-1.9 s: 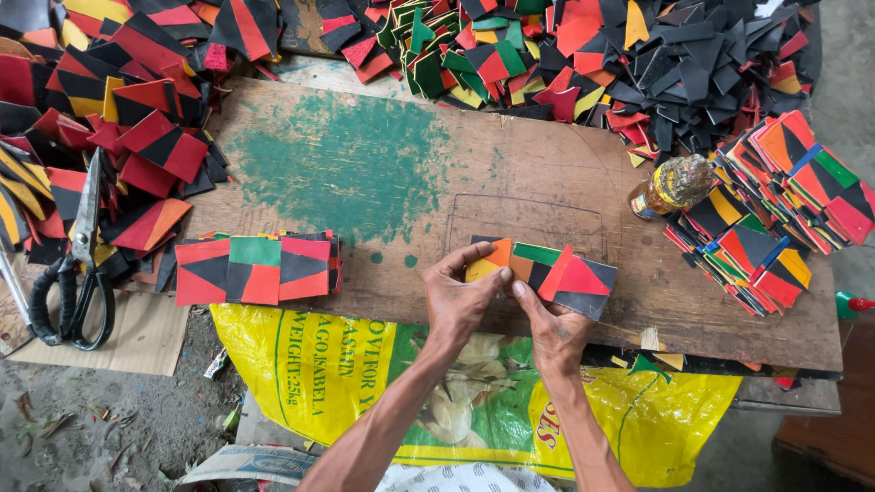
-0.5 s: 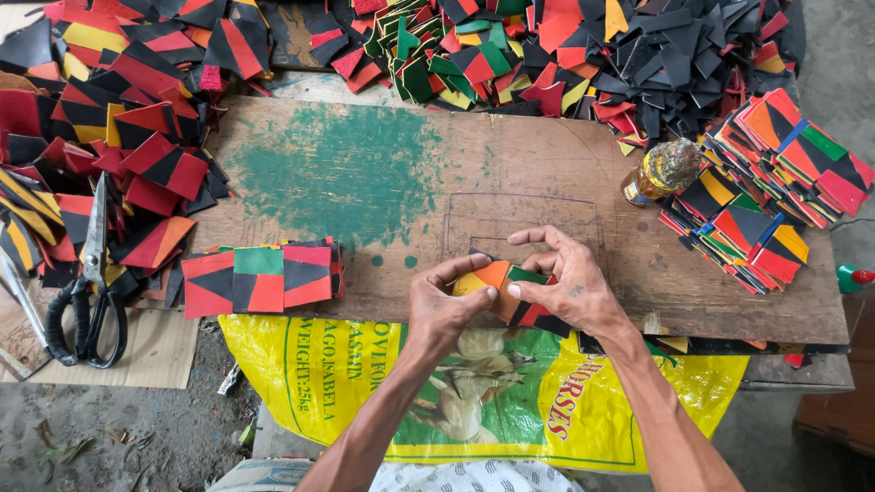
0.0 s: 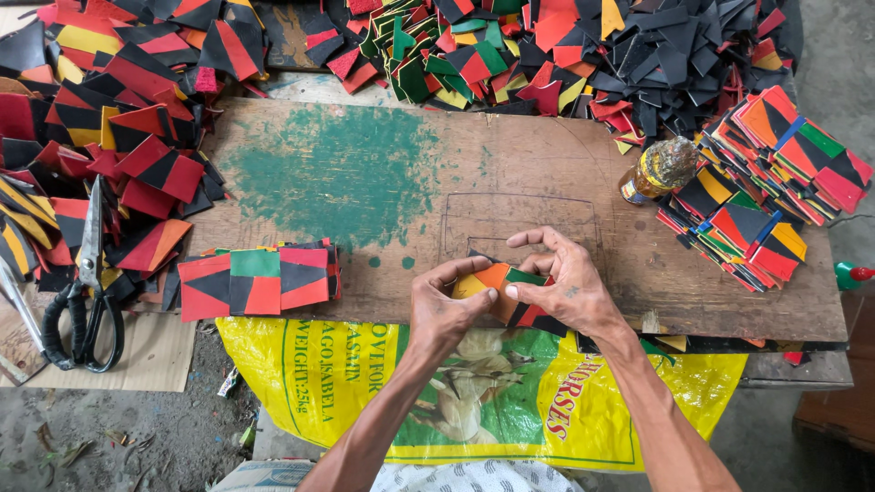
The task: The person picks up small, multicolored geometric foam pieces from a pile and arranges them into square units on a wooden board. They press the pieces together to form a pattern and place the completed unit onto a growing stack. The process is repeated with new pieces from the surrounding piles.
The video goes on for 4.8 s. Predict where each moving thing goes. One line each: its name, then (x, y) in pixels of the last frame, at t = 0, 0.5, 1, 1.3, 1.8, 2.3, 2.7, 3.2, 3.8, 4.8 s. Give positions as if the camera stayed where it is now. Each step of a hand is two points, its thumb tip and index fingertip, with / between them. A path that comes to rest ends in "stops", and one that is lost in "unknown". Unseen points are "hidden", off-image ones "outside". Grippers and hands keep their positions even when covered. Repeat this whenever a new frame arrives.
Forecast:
multicolored patchwork foam strip with a yellow and orange end: (520, 297) (519, 295) (518, 298) (518, 298) (518, 300) (513, 299) (511, 300) (512, 301) (513, 298) (501, 273)
left hand: (493, 293)/(485, 263) (497, 282)/(484, 261) (495, 281)/(487, 262) (495, 283)/(486, 263) (498, 283)/(489, 264) (493, 279)/(480, 264) (488, 277)/(480, 263) (489, 281)/(479, 267) (494, 280)/(475, 248) (450, 277)/(430, 239)
right hand: (511, 291)/(513, 243) (512, 288)/(514, 238) (511, 292)/(515, 245) (510, 294)/(515, 248) (512, 293)/(520, 246) (506, 287)/(513, 247) (508, 282)/(515, 242) (505, 286)/(509, 245) (508, 286)/(512, 250) (504, 280)/(497, 254)

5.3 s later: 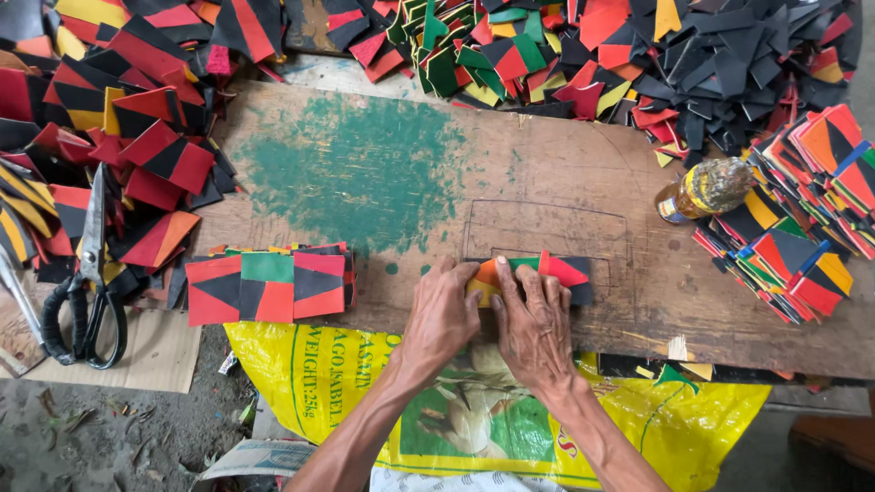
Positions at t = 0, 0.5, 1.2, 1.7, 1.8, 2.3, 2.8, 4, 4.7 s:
left hand: (475, 295)/(475, 268) (472, 297)/(473, 270) (473, 297)/(472, 270) (471, 293)/(471, 267) (472, 294)/(474, 267) (472, 298)/(472, 271) (468, 301)/(473, 266) (462, 290)/(452, 253) (451, 282)/(448, 254)
right hand: (499, 304)/(503, 263) (498, 308)/(500, 267) (494, 304)/(503, 260) (497, 308)/(501, 263) (498, 308)/(501, 263) (534, 288)/(527, 250) (530, 341)/(530, 338) (526, 302)/(544, 260) (562, 348)/(558, 347)

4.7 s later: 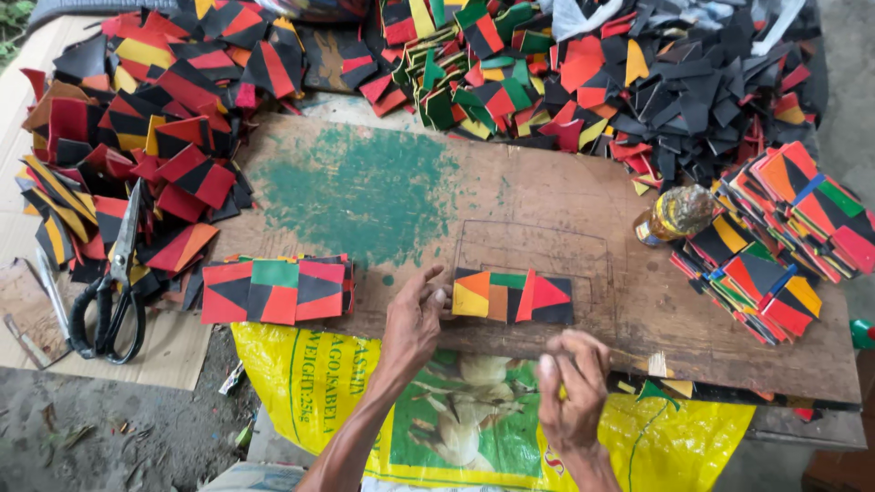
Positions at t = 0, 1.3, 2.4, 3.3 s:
multicolored patchwork foam strip with a yellow and orange end: (513, 297) (258, 313) (275, 298) (289, 301)
left hand: (441, 296)/(440, 271) (224, 353)/(212, 275) (241, 311)/(215, 298) (259, 313)/(226, 288)
right hand: (542, 360)/(539, 361) (300, 365)/(285, 267) (325, 317)/(352, 247) (327, 316)/(325, 277)

